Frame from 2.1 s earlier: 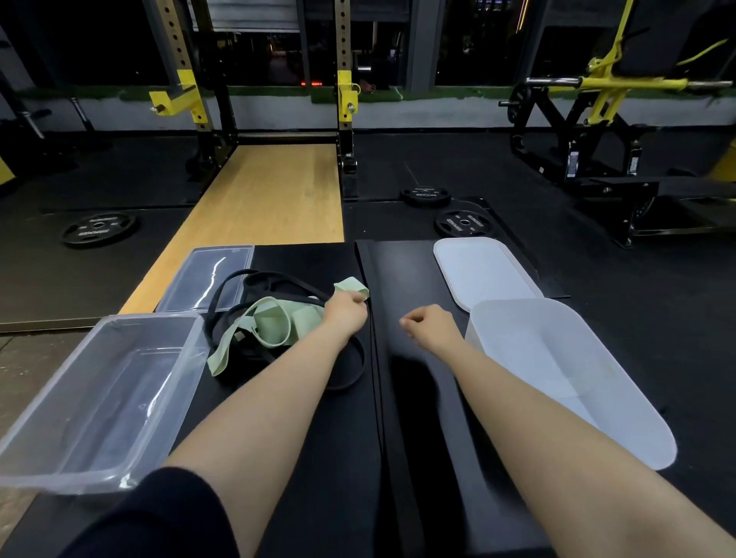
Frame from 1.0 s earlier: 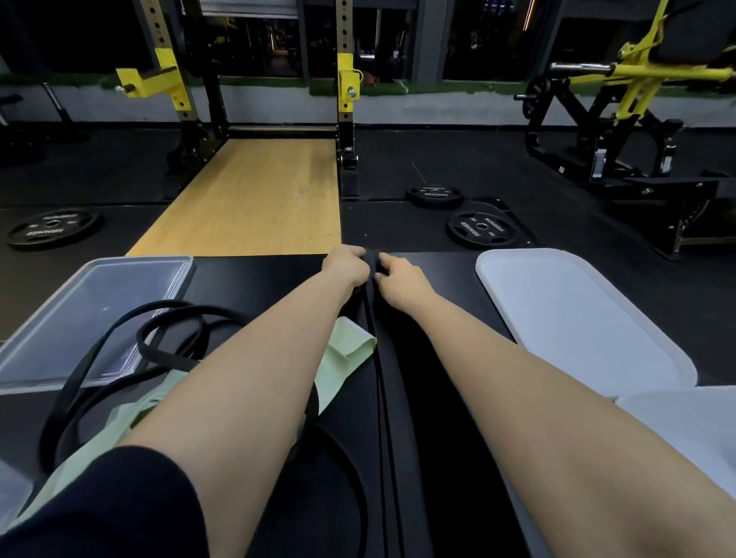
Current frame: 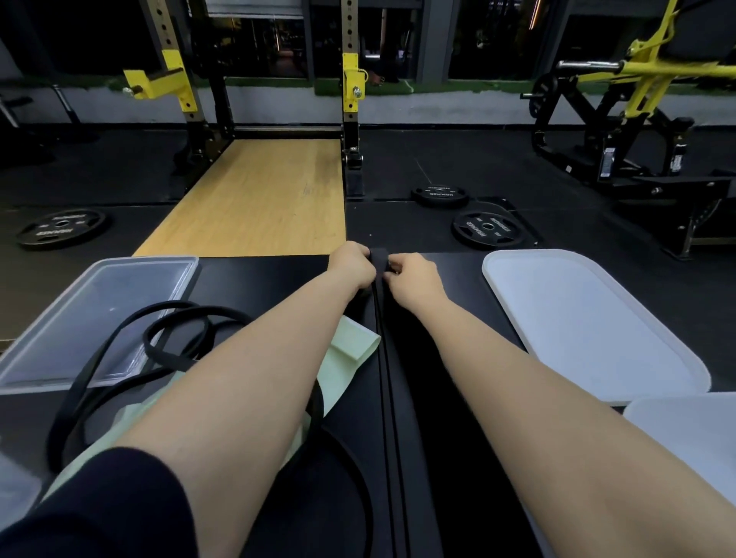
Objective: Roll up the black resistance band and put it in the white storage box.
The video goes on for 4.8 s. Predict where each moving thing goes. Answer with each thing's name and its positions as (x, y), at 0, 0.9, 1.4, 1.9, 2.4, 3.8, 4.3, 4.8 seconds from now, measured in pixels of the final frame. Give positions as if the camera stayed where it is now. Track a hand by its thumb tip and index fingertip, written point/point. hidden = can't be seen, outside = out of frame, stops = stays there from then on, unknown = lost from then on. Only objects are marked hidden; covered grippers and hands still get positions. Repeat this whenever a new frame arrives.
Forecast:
black resistance band: (398, 397) (398, 396) (404, 432) (415, 511) outside outside outside outside
left hand: (363, 276)/(377, 268) (375, 285)/(371, 276) (355, 290)/(368, 282) (411, 513)/(399, 495) outside outside outside outside
right hand: (391, 270)/(386, 266) (389, 282)/(394, 278) (404, 328)/(406, 319) (420, 509)/(428, 491) outside outside outside outside

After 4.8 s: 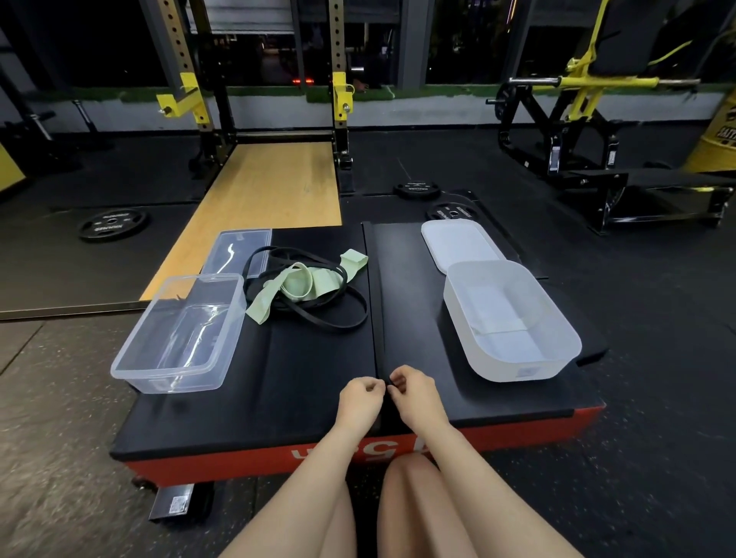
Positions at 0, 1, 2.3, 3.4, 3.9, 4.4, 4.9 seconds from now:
black resistance band: (377, 322) (380, 328) (381, 339) (384, 332) stops
left hand: (379, 382)/(385, 383) (386, 378)/(381, 377) (393, 378)/(382, 375) (395, 377)/(386, 368) (391, 373)/(384, 364) (393, 365)/(392, 370) (395, 362)/(387, 366)
right hand: (393, 383)/(392, 376) (395, 396)/(396, 385) (396, 400)/(397, 388) (402, 391)/(406, 374) (391, 387)/(397, 372) (400, 387)/(395, 370) (403, 386)/(393, 368)

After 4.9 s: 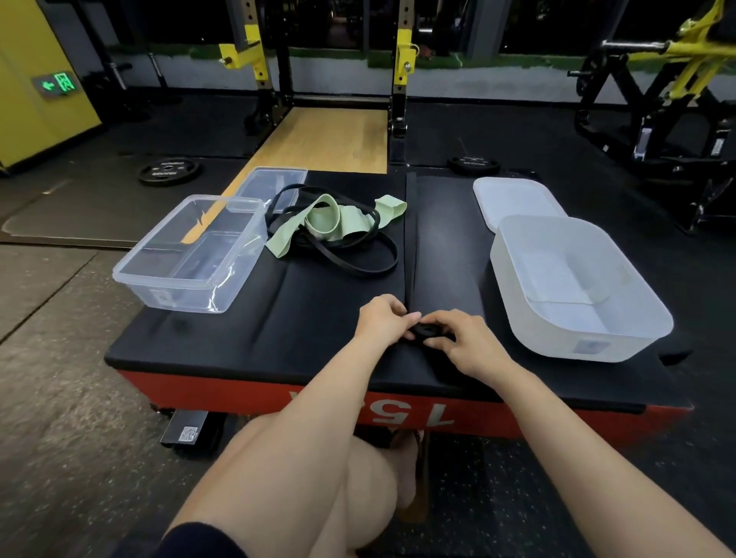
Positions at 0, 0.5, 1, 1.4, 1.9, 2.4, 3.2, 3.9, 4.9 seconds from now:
right hand: (427, 342)/(417, 321) (433, 339)/(416, 321) (429, 341)/(421, 321) (429, 341)/(424, 322) (430, 341)/(431, 329) (413, 326)/(434, 324) (417, 335)/(425, 317) (415, 318)/(435, 307) (427, 337)/(419, 318)

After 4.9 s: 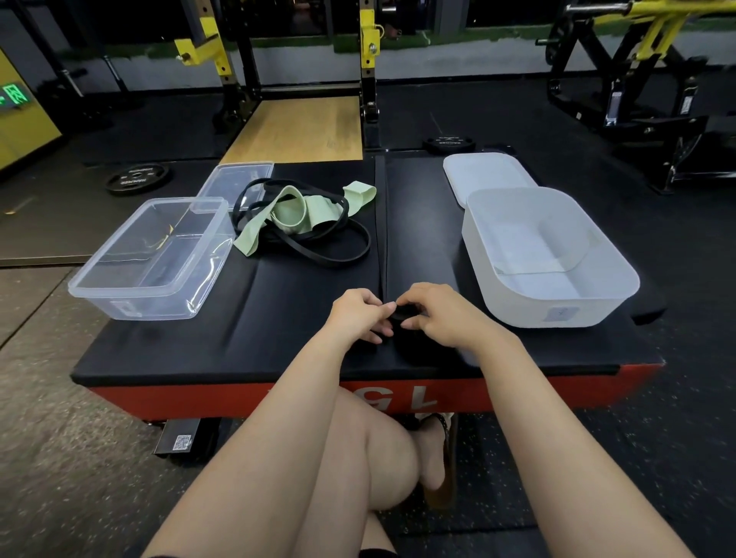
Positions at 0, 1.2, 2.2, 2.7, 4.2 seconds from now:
right hand: (401, 321)/(392, 303) (393, 325)/(399, 303) (394, 314)/(415, 306) (398, 315)/(410, 298) (397, 314)/(406, 287)

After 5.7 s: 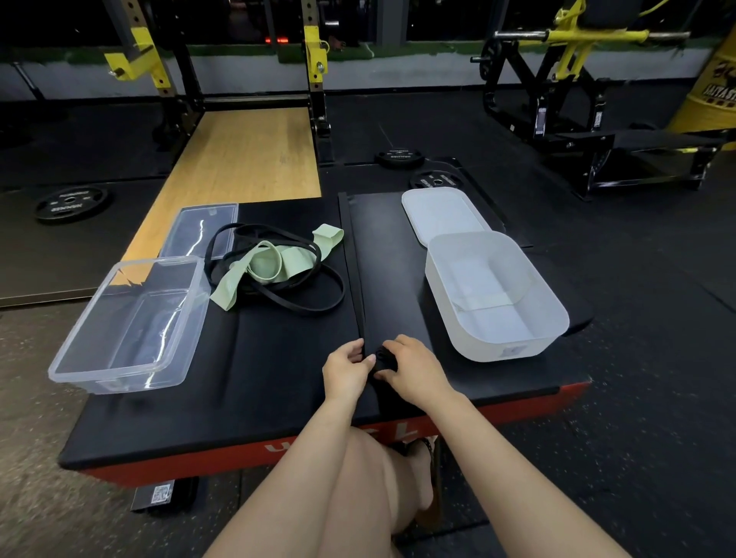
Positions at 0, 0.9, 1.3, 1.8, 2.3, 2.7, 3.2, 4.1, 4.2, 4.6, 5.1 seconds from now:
left hand: (372, 357)/(361, 340) (371, 353)/(363, 350) (371, 353)/(364, 351) (369, 346)/(357, 333) (366, 354)/(360, 348) (370, 353)/(363, 353) (367, 352)/(363, 353) (370, 351)/(358, 347) (368, 351)/(358, 349) stops
right hand: (373, 367)/(382, 339) (381, 376)/(379, 331) (370, 363)/(390, 345) (375, 360)/(383, 334) (383, 371)/(374, 339) (385, 372)/(370, 339) (369, 365)/(388, 338) (379, 375)/(371, 336) (383, 376)/(370, 336) (384, 380)/(368, 336) (365, 365)/(383, 332)

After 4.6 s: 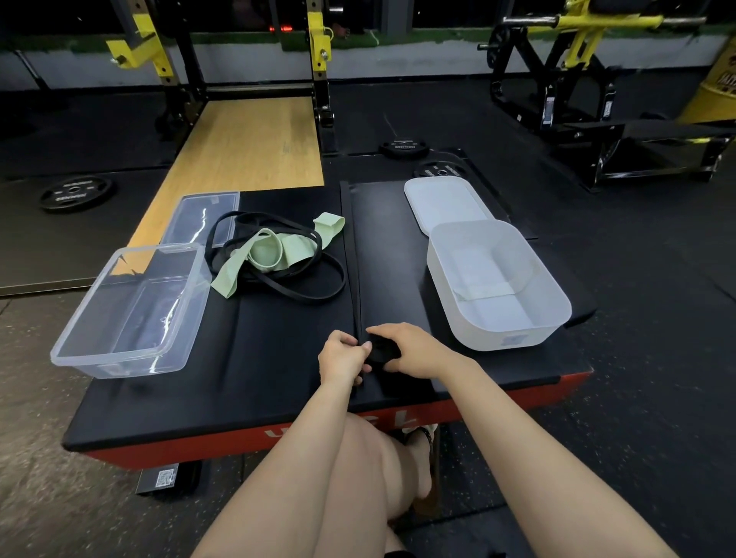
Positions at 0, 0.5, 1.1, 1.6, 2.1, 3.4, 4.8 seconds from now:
left hand: (366, 343)/(356, 342) (367, 339)/(356, 342) (369, 336)/(357, 342) (369, 336)/(357, 341) (367, 335)/(355, 324) (364, 342)/(356, 337) (364, 338)/(357, 338)
right hand: (383, 367)/(368, 324) (365, 353)/(383, 320) (379, 330)/(382, 339) (379, 336)/(383, 326) (367, 348)/(382, 325) (365, 371)/(366, 324) (379, 363)/(367, 326)

